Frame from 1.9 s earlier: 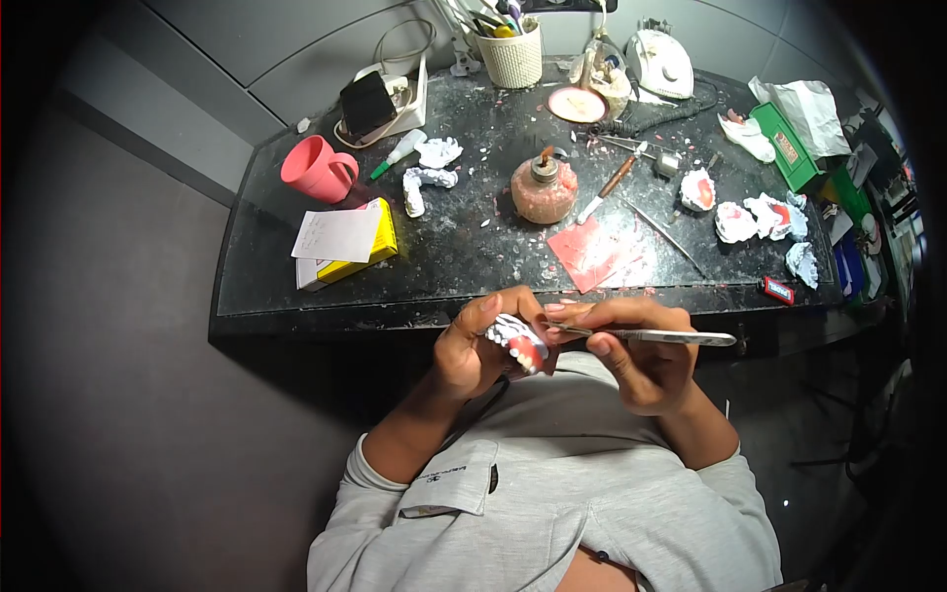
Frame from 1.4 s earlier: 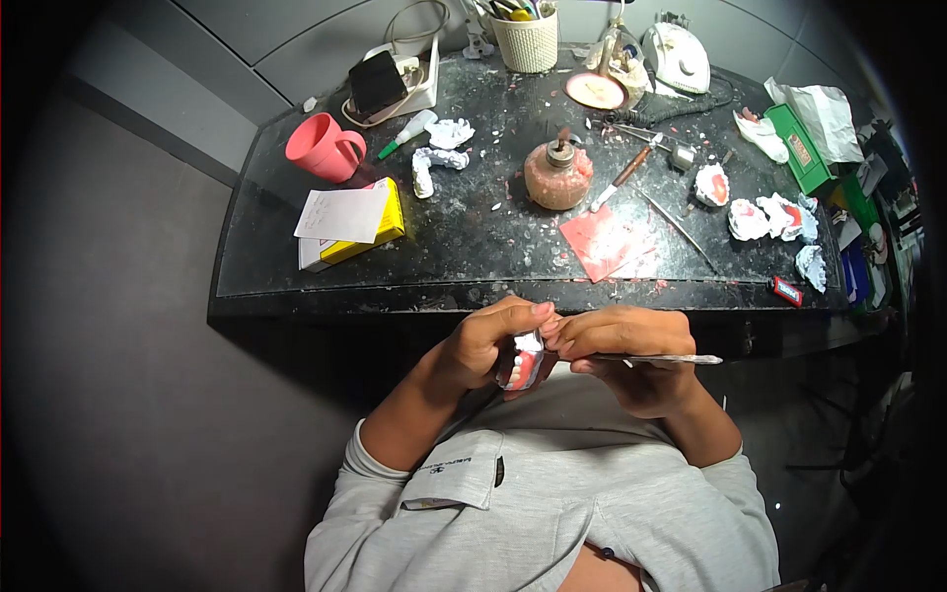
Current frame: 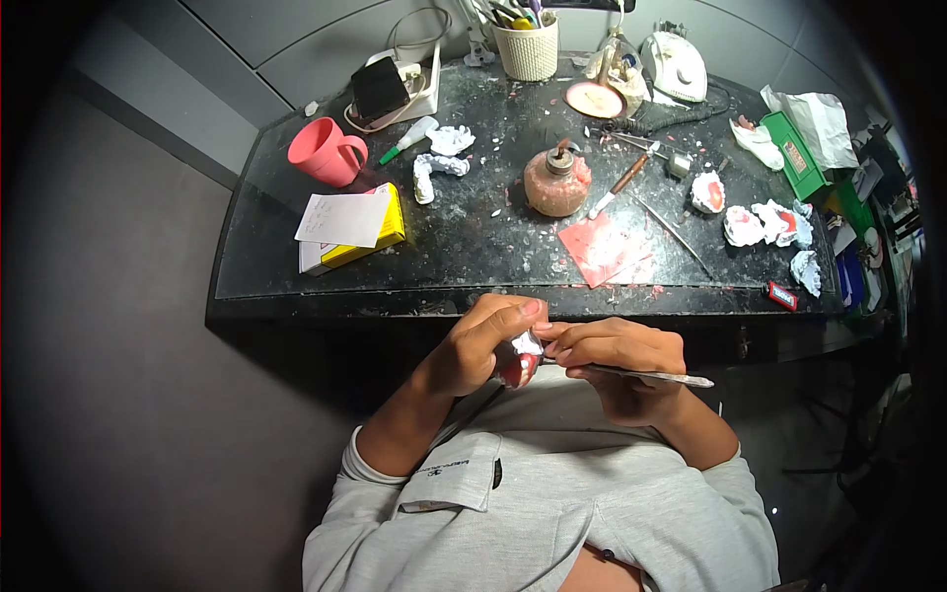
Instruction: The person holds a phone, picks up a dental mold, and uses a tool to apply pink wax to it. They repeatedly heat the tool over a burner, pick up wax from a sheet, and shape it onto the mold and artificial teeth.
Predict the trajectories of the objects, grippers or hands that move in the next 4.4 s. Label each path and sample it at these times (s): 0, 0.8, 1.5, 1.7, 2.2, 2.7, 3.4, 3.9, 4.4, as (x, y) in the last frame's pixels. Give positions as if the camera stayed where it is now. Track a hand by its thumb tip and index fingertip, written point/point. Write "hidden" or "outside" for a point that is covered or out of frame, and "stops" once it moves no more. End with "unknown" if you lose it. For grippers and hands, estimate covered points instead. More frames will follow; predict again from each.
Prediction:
white dental mold with pink wax and teeth: (519, 360) (537, 317) (548, 323) (547, 326) (552, 323) (548, 297) (559, 309) (559, 301) hidden
flat metal wax carving knife: (629, 373) (668, 323) (653, 311) (657, 295) (666, 307) (700, 284) (643, 354) (628, 362) (626, 362)
left hand: (528, 295)/(530, 346) (508, 272)/(556, 293) (499, 260)/(577, 301) (506, 263)/(576, 323) (512, 269)/(560, 305) (498, 269)/(560, 251) (508, 281)/(569, 267) (523, 298)/(567, 261) unknown
right hand: (564, 363)/(564, 352) (623, 302)/(612, 282) (608, 290)/(582, 261) (624, 277)/(585, 258) (620, 285)/(589, 260) (669, 257)/(650, 237) (600, 316)/(598, 291) (590, 313)/(593, 290) (592, 314)/(593, 288)

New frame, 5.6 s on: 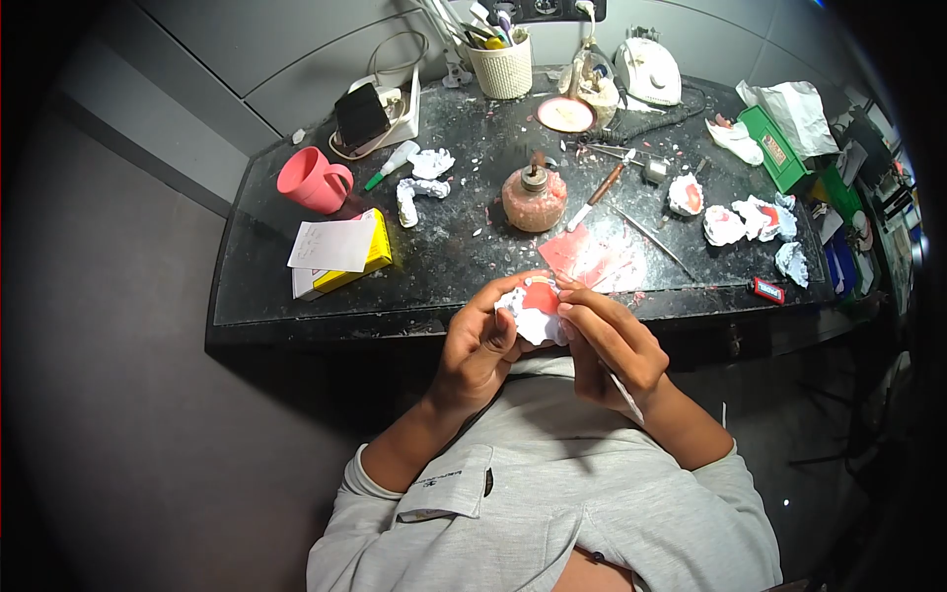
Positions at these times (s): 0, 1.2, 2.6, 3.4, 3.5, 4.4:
white dental mold with pink wax and teeth: (534, 311) (498, 341) (496, 342) (532, 325) stops
flat metal wax carving knife: (605, 367) (609, 330) (604, 332) (629, 343) (617, 353) (609, 354)
left hand: (499, 309)/(531, 275) (477, 277)/(518, 326) (467, 278)/(516, 323) (493, 313)/(531, 291) (501, 318)/(533, 295) (504, 322)/(523, 293)
right hand: (574, 322)/(570, 300) (555, 332)/(548, 325) (549, 333)/(543, 327) (575, 318)/(570, 304) (567, 325)/(561, 309) (563, 315)/(560, 305)

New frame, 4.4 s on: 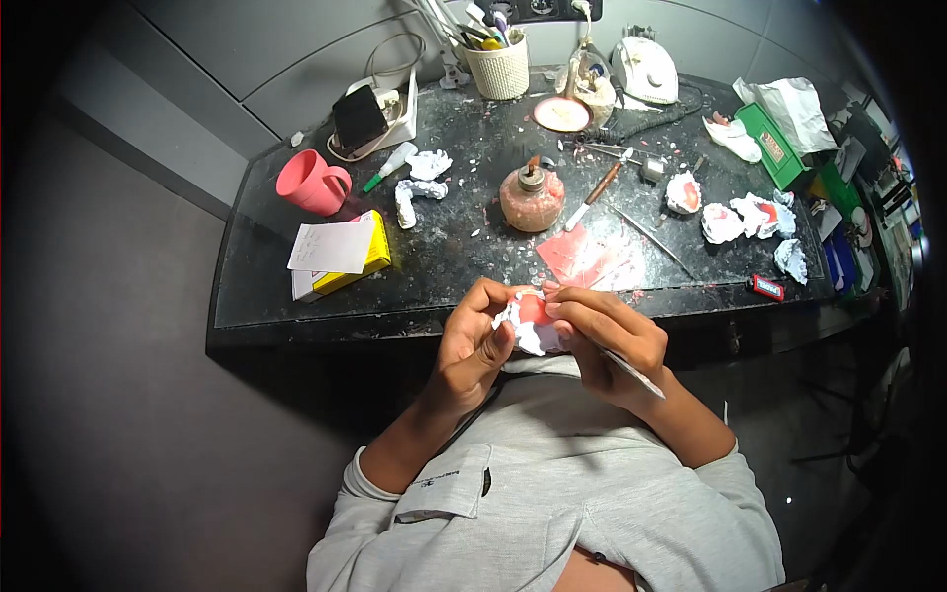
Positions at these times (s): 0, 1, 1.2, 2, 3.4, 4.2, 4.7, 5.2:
white dental mold with pink wax and teeth: (530, 320) (537, 321) (537, 321) (533, 323) (534, 315) (518, 304) (523, 301) (513, 312)
flat metal wax carving knife: (607, 352) (649, 316) (623, 348) (596, 371) (601, 365) (655, 270) (672, 246) (652, 273)
left hand: (502, 322)/(521, 292) (524, 339)/(529, 283) (544, 357)/(524, 279) (551, 374)/(528, 277) (552, 367)/(525, 271) (461, 311)/(518, 255) (511, 338)/(518, 253) (477, 328)/(522, 266)
right hand: (561, 314)/(557, 304) (611, 297)/(593, 276) (571, 322)/(571, 302) (551, 339)/(548, 322) (554, 332)/(549, 320) (624, 254)/(616, 234) (654, 243)/(643, 239) (620, 274)/(615, 271)

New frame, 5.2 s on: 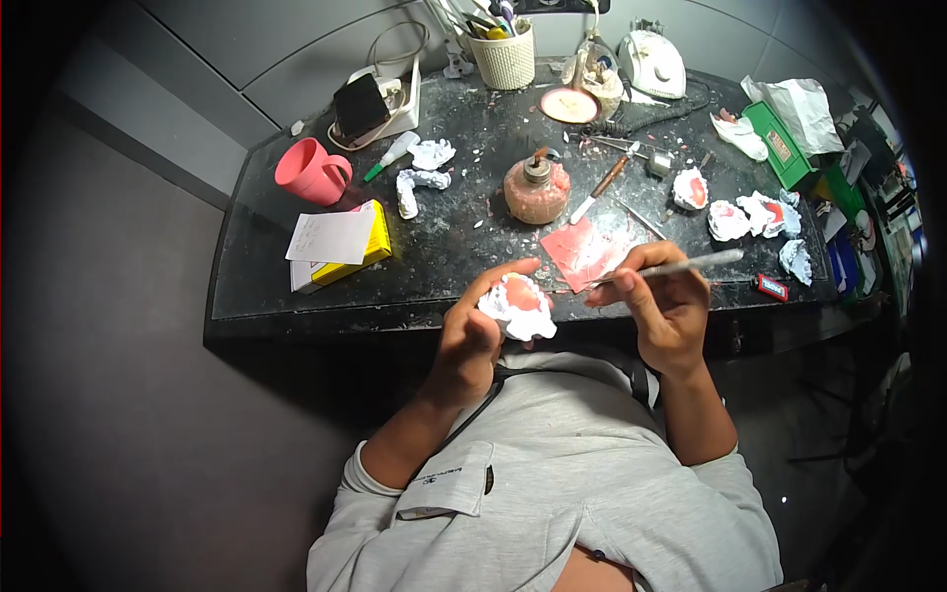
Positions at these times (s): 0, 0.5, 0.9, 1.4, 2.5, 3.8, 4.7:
white dental mold with pink wax and teeth: (518, 306) (510, 329) (514, 327) (513, 325) (517, 329) (515, 339) (498, 317)
flat metal wax carving knife: (660, 269) (616, 312) (614, 325) (611, 327) (615, 319) (604, 313) (596, 324)
left hand: (481, 323)/(526, 259) (461, 303)/(530, 286) (483, 312)/(528, 289) (485, 315)/(525, 289) (483, 306)/(529, 291) (472, 312)/(533, 306) (490, 319)/(502, 282)
right hand: (628, 270)/(623, 266) (565, 332)/(556, 322) (556, 332)/(549, 321) (555, 331)/(550, 323) (565, 331)/(556, 323) (563, 333)/(550, 331) (545, 327)/(535, 322)

